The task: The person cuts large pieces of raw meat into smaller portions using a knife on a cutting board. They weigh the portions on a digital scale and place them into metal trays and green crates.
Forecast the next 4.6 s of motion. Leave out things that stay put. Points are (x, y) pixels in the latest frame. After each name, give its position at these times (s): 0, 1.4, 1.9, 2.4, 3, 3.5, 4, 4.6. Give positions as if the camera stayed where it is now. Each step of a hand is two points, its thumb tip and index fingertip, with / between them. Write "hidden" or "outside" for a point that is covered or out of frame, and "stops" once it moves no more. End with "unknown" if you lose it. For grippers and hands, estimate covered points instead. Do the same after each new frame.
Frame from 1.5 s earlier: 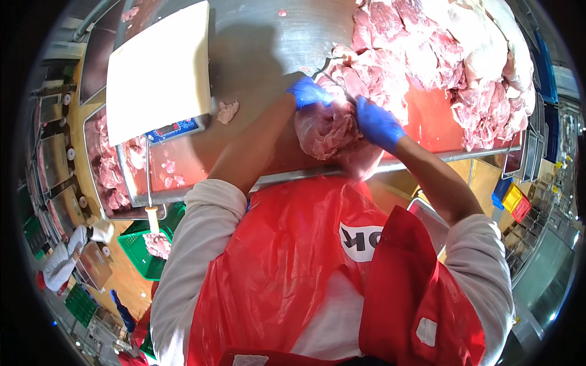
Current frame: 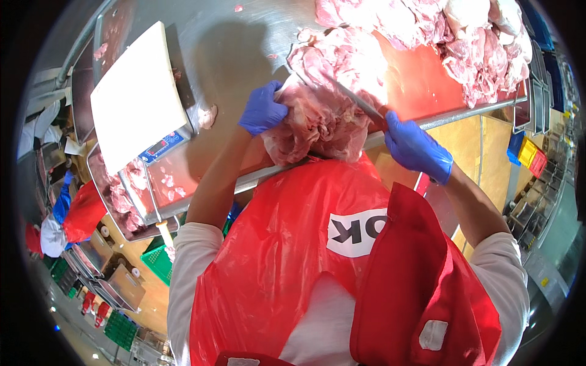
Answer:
black-handled butcher knife: (363, 105) (340, 109) (343, 130) (330, 142) (286, 153) (320, 95) (358, 82) (339, 62)
rounded chunk of raw meat: (307, 124) (303, 130) (297, 133) (287, 125) (287, 83) (135, 79) (114, 93) (117, 108)
left hand: (286, 106)/(281, 89) (292, 108)/(294, 106) (292, 113)/(293, 100) (285, 115)/(280, 92) (278, 56)/(279, 48) unknown
right hand: (386, 131)/(391, 127) (357, 121)/(359, 118) (359, 151)/(358, 142) (320, 136)/(320, 130) (269, 141)/(269, 148) (313, 93)/(314, 96) (356, 87)/(356, 95) (340, 72)/(339, 78)

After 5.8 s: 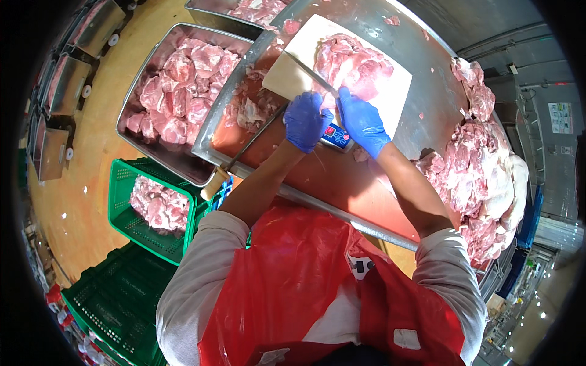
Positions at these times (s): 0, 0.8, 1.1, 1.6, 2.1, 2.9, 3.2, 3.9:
black-handled butcher knife: (329, 89) (330, 94) (377, 145) (324, 143) (375, 117) (407, 126) (384, 119) (366, 121)
rounded chunk of raw meat: (351, 68) (351, 68) (351, 68) (351, 68) (349, 76) (360, 81) stops
small pale meat trimming: (325, 99) (323, 105) (318, 109) (315, 21) hidden hidden hidden hidden
left hand: (324, 108)/(319, 104) (323, 121)/(325, 108) (317, 125)/(313, 111) (309, 24)/(317, 7) (348, 46)/(353, 40) (336, 121)/(339, 102) (356, 111)/(362, 99) (335, 110)/(338, 97)
right hand: (340, 104)/(345, 98) (343, 105)/(345, 105) (391, 165)/(393, 154) (327, 156)/(330, 153) (374, 115)/(365, 112) (402, 134)/(398, 140) (381, 133)/(379, 138) (371, 135)/(373, 132)

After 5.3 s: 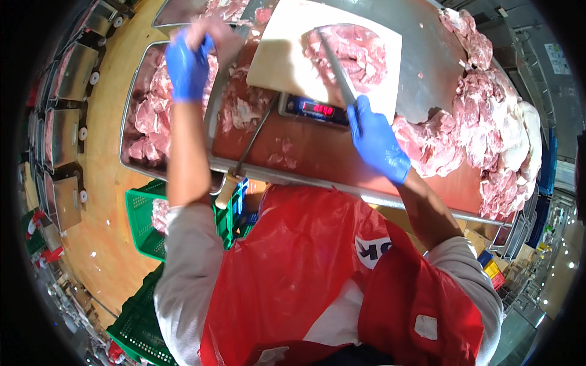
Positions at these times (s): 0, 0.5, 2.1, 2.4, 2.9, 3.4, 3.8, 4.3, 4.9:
black-handled butcher knife: (347, 93) (443, 131) (368, 57) (347, 77) (330, 78) (369, 118) (333, 106) (387, 121) (436, 80)
rounded chunk of raw meat: (348, 58) (348, 58) (337, 68) (342, 60) (344, 66) stops
long ragged strip of meat: hidden hidden hidden (347, 17) (258, 68) (255, 95) (247, 110) (177, 262) hidden
left hand: (207, 32)/(210, 22) (290, 8)/outside (364, 35)/(361, 28) (355, 26)/(351, 26) (248, 55)/(251, 48) (239, 83)/(243, 77) (214, 101)/(219, 90) (167, 259)/(168, 255) (128, 155)/(114, 139)
right hand: (351, 111)/(358, 105) (438, 133)/(435, 138) (360, 46)/(357, 61) (335, 56)/(332, 70) (338, 97)/(345, 91) (391, 135)/(390, 129) (342, 116)/(341, 109) (385, 129)/(383, 133) (433, 76)/(429, 81)

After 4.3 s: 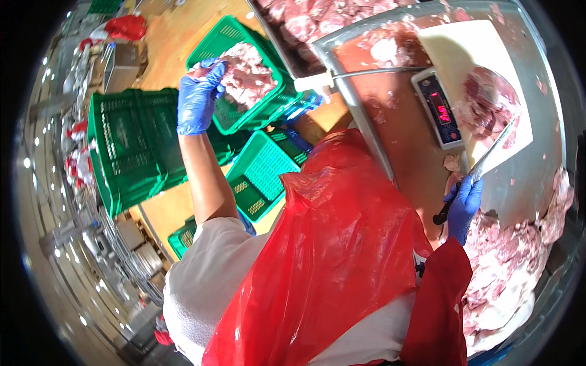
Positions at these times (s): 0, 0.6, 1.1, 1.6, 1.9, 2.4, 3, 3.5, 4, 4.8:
black-handled butcher knife: (474, 174) (530, 190) (481, 216) (498, 121) (517, 137) (465, 158) (506, 143) (496, 117) (523, 152) outside
rounded chunk of raw meat: (488, 103) (488, 103) (487, 107) (492, 95) (499, 110) (499, 115) (497, 111) (498, 103) (498, 103) outside
left hand: (221, 63)/(224, 63) outside (499, 101)/(517, 99) (498, 79)/(500, 77) (500, 98)/(498, 81) (503, 98)/(496, 77) (499, 97)/(498, 88) (496, 73)/(493, 74) (497, 89)/(491, 84) outside
right hand: (468, 177)/(462, 178) (531, 185)/(526, 185) (477, 213)/(474, 212) (497, 116)/(489, 116) (519, 129)/(513, 132) (477, 129)/(481, 128) (509, 139)/(502, 142) (493, 114)/(488, 118) (528, 147)/(521, 144) outside

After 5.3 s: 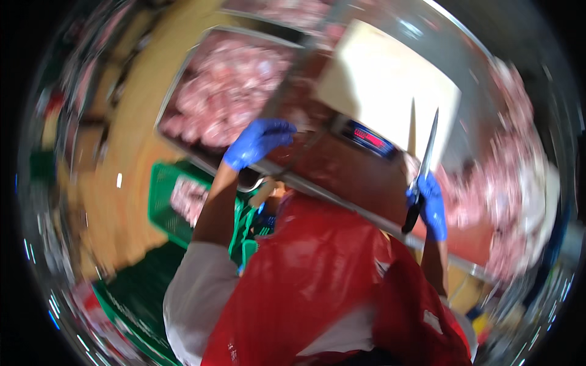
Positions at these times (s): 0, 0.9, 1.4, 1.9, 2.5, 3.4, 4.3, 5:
black-handled butcher knife: (422, 174) (474, 221) (470, 198) (466, 204) (488, 184) (456, 129) (386, 82) (390, 144)
large irregular slab of raw meat: (462, 194) (461, 184) (465, 173) (456, 180) (475, 163) (390, 83) (410, 82) (407, 92)
thick flap of raw meat: hidden hidden hidden hidden hidden (342, 71) (351, 77) (365, 87)
left hand: (286, 140)/(291, 133) (434, 158)/(449, 150) (459, 140)/(451, 124) (446, 153)/(442, 150) (467, 164)/(469, 138) (314, 69)/(315, 56) (352, 86)/(359, 55) (360, 94)/(364, 63)
right hand: (419, 178)/(414, 175) (472, 225)/(467, 225) (471, 194)/(466, 193) (465, 204)/(463, 201) (489, 183)/(486, 181) (452, 85)/(450, 92) (377, 95)/(381, 90) (390, 167)/(396, 151)

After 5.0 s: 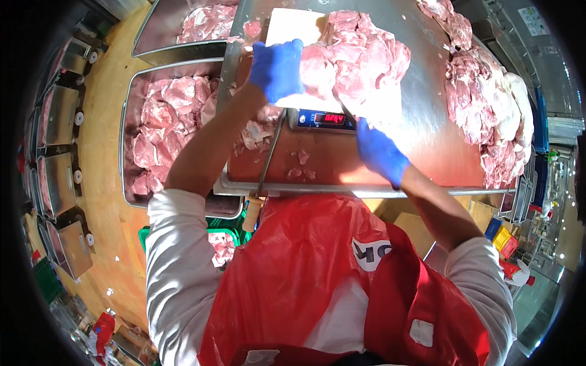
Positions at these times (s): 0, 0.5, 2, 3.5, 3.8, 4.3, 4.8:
black-handled butcher knife: (353, 117) (322, 56) (417, 66) (412, 93) (363, 83) (343, 75) (376, 119)
large irregular slab of raw meat: (353, 62) (372, 50) (371, 52) (353, 59) (351, 55) (344, 53) (340, 50)
thick flap of raw meat: (309, 73) (308, 89) hidden hidden hidden hidden hidden
left hand: (307, 81)/(300, 49) (310, 101)/(293, 68) (356, 106)/(360, 75) (324, 86)/(321, 59) (333, 97)/(333, 75) (328, 97)/(320, 76) (286, 88)/(275, 69)
right hand: (361, 140)/(361, 121) (320, 68)/(322, 65) (414, 57)/(412, 59) (409, 96)/(401, 94) (368, 97)/(371, 95) (355, 93)/(357, 88) (389, 140)/(393, 132)

